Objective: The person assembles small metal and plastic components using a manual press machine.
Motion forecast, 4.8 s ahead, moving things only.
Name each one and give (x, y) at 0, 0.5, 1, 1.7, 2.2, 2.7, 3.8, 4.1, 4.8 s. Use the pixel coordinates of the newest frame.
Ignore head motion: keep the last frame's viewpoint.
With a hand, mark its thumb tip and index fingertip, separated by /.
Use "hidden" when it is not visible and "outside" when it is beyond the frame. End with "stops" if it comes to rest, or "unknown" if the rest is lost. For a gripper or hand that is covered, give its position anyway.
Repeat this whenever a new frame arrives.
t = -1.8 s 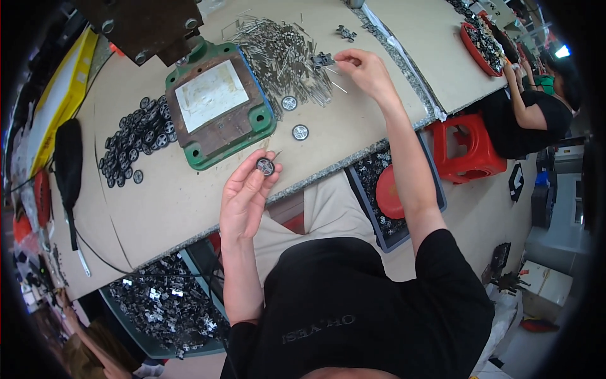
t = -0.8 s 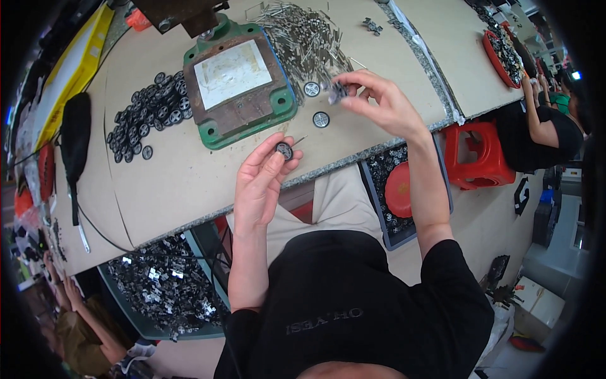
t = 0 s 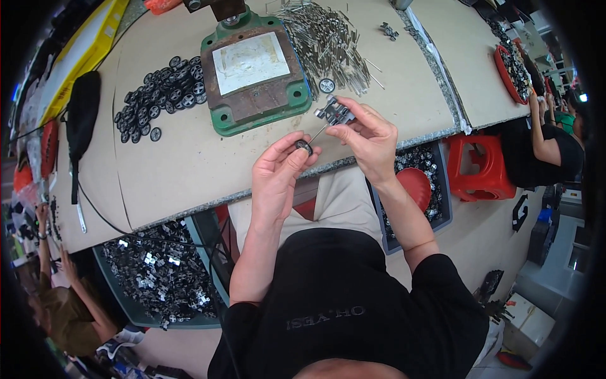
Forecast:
black toy wheel with metal axle: (304, 148) (305, 148) (302, 148) (305, 156) (313, 155) (294, 155) hidden hidden hidden
small chrome and black toy chassis: (334, 112) (334, 114) (333, 114) (335, 126) (316, 140) (301, 143) (302, 143) (303, 146) (309, 104)
black toy wheel with silver spokes: (334, 115) (334, 115) (334, 115) (334, 115) (334, 115) (333, 117) (325, 133) (325, 136) (320, 126)
left hand: (302, 151)/(302, 132) (306, 154)/(304, 135) (303, 155)/(299, 136) (300, 157)/(304, 140) (308, 155)/(305, 133) (290, 153)/(295, 135) (295, 155)/(293, 135) (294, 158)/(294, 139) (304, 113)/(305, 95)
right hand: (332, 129)/(337, 97) (334, 129)/(337, 100) (340, 126)/(338, 105) (338, 138)/(339, 115) (329, 144)/(323, 125) (336, 119)/(336, 105) (337, 143)/(330, 126) (330, 145)/(319, 134) (348, 208)/(343, 194)

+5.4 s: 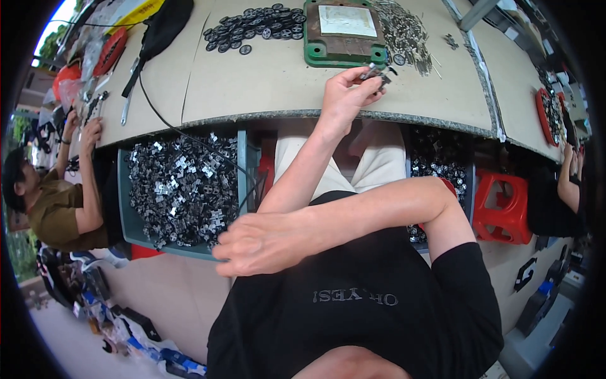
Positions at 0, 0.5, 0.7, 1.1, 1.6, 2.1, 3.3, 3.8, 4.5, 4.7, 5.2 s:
black toy wheel with metal axle: (367, 76) (328, 86) (305, 93) (262, 109) (186, 212) (179, 248) (191, 201) (204, 184) (235, 177) (261, 158) (342, 106)
small chrome and black toy chassis: (378, 76) (422, 46) (380, 66) (265, 94) (175, 201) (165, 240) (180, 188) (196, 174) (229, 168) (256, 146) (341, 93)
black toy wheel with silver spokes: (391, 70) (348, 70) (323, 72) (277, 78) (166, 191) (149, 237) (172, 177) (190, 163) (221, 156) (253, 133) (347, 79)
left hand: (379, 79)/(378, 72) (426, 55)/(420, 47) (379, 67)/(377, 65) (259, 97)/(265, 87) (175, 212)/(173, 201) (167, 256)/(160, 240) (179, 199)/(176, 184) (196, 182)/(195, 171) (226, 175)/(226, 166) (253, 152)/(254, 143) (337, 96)/(340, 91)
right hand: (243, 261)/(233, 259) outside (393, 238)/(379, 240) (412, 253)/(411, 255) (413, 264)/(414, 264) (269, 226)/(243, 224) (281, 275)/(270, 274) (261, 140)/(269, 135) (263, 124)/(263, 114) (306, 168)/(301, 158) (422, 76)/(420, 70)

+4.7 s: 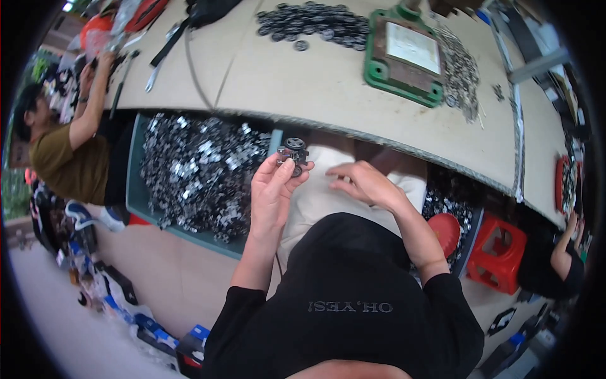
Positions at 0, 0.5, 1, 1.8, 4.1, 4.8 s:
black toy wheel with metal axle: (295, 170) (387, 136) (396, 136) hidden (406, 49) hidden
small chrome and black toy chassis: (293, 156) (389, 123) (399, 124) (406, 51) (403, 41) (195, 125)
black toy wheel with silver spokes: (294, 144) (392, 113) (404, 115) (410, 45) (408, 37) hidden
left hand: (289, 162)/(291, 152) (385, 126)/(389, 120) (394, 125)/(398, 119) (409, 55)/(404, 46) (404, 43)/(395, 32) (196, 134)/(190, 122)
right hand: (334, 185)/(331, 173) (465, 122)/(466, 116) (452, 111)/(454, 101) (465, 107)/(465, 103) unknown

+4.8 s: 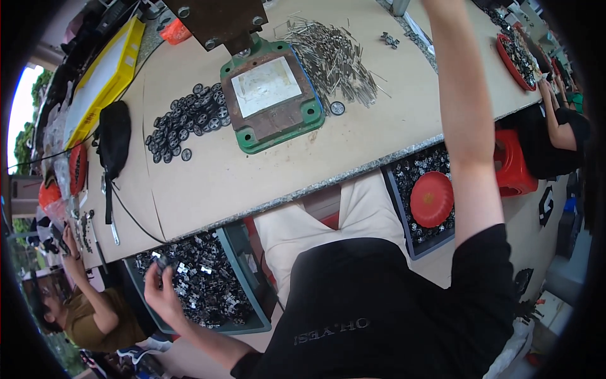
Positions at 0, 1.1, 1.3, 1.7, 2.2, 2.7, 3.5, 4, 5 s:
black toy wheel with silver spokes: (187, 154) (299, 173) (311, 172) (313, 173) (312, 173) (310, 166) (313, 168) (312, 173) (316, 180)
small chrome and black toy chassis: (390, 40) (390, 40) (390, 40) (390, 40) (390, 40) (390, 40) (355, 135) (342, 149) (339, 151)
thin metal axle pin: hidden hidden (316, 164) (317, 169) hidden hidden (328, 160) (327, 164) (328, 169)
left hand: (166, 270)/(157, 264) (295, 176)/(298, 159) (305, 172)/(310, 156) (307, 173)/(311, 158) (308, 175)/(311, 157) (302, 171)/(306, 153) (311, 173)/(311, 154) (310, 176)/(310, 158) (314, 183)/(313, 167)
right hand: outside (345, 127)/(342, 123) (323, 159)/(319, 153) (324, 161)/(320, 155) (323, 168)/(322, 164) (380, 71)/(379, 66) (368, 129)/(344, 129) (348, 152)/(337, 144) (344, 154)/(332, 142)

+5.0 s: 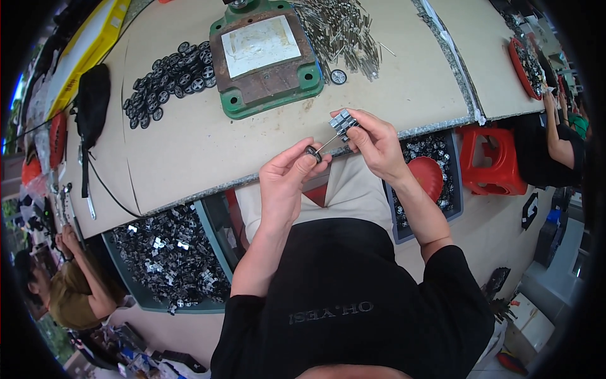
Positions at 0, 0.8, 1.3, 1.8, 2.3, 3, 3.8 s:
black toy wheel with silver spokes: (338, 77) (338, 77) (338, 77) (338, 77) (333, 98) (325, 126) (329, 146)
black toy wheel with silver spokes: (313, 153) (310, 155) (316, 158) (306, 147) (301, 149) (304, 154) hidden
small chrome and black toy chassis: (344, 124) (340, 132) (341, 136) (319, 139) (312, 138) (310, 139) (314, 157)
left hand: (310, 157)/(310, 138) (309, 158)/(305, 139) (316, 163)/(316, 144) (306, 153)/(301, 130) (297, 152)/(299, 128) (307, 158)/(298, 132) (313, 160)/(308, 132)
right hand: (348, 128)/(336, 113) (345, 136)/(337, 119) (348, 137)/(338, 124) (340, 141)/(330, 126) (343, 102)/(342, 93) (332, 133)/(334, 124) (329, 155)/(326, 143)

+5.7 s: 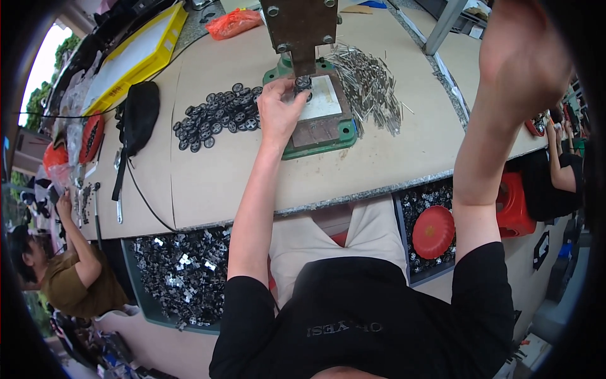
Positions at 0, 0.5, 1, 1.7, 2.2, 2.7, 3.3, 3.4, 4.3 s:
pile of black toy wheels: (218, 115) (218, 115) (218, 115) (218, 115) (226, 116) (229, 123) stops
black toy wheel with silver spokes: hidden hidden hidden (211, 161) (213, 170) (213, 170) (236, 174) (236, 170) (347, 170)
left hand: (307, 94)/(295, 82) (299, 99)/(289, 91) (170, 251)/(150, 242) (212, 160)/(205, 153) (191, 115)/(183, 112) (206, 158)/(202, 155) (242, 179)/(230, 170) (235, 180)/(224, 169) (313, 183)/(318, 165)

